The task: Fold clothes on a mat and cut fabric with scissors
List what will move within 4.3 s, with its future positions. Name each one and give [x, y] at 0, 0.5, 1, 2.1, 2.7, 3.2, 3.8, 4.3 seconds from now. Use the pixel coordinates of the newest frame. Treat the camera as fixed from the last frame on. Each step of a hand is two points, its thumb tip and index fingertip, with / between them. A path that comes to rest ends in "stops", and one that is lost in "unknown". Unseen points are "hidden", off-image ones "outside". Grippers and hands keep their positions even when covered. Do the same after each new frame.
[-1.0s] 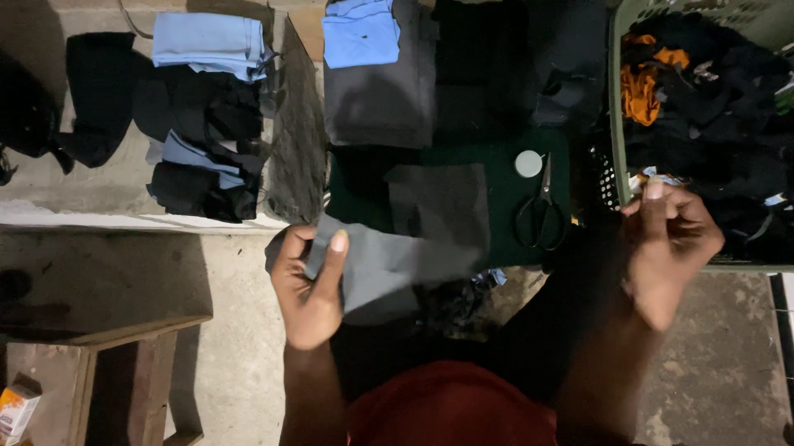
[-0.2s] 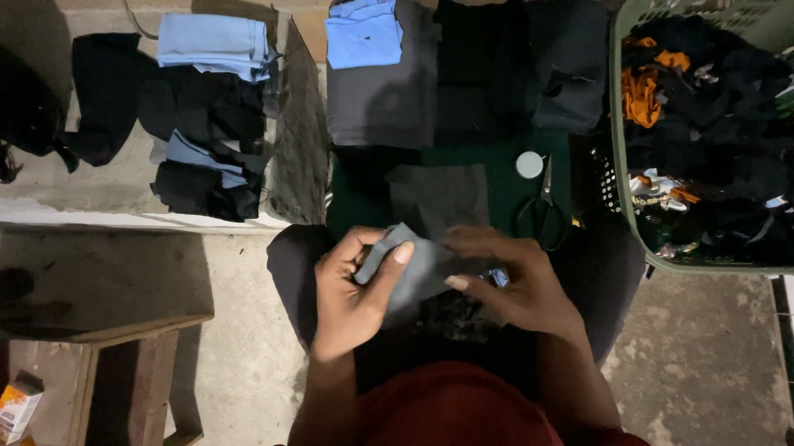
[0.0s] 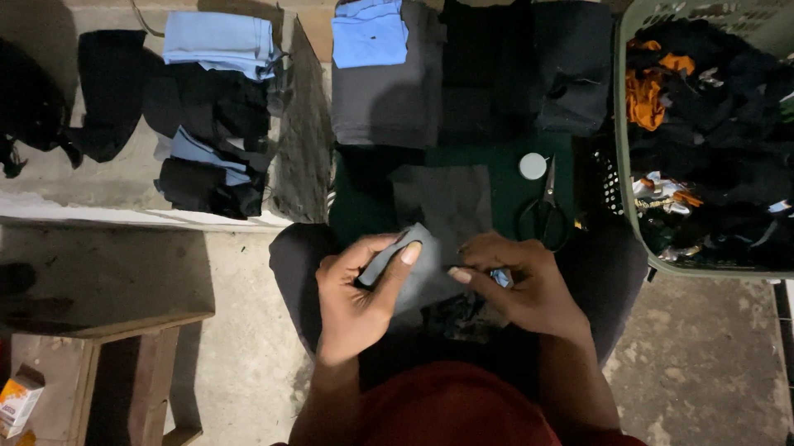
gray tapered fabric piece: [422, 271] [436, 283] [439, 292] [397, 338] [409, 373] [431, 366] [440, 371] [439, 359]
left hand: [419, 246]/[413, 249] [431, 258]/[427, 258] [432, 273]/[429, 272] [305, 311]/[311, 308] [282, 353]/[264, 325] [314, 344]/[313, 315] [324, 351]/[316, 311] [349, 337]/[314, 308]
right hand: [455, 273]/[454, 259] [443, 251]/[442, 242] [462, 247]/[450, 252] [493, 330]/[499, 306] [537, 371]/[570, 322] [560, 353]/[593, 324] [590, 360]/[619, 321] [610, 336]/[615, 287]

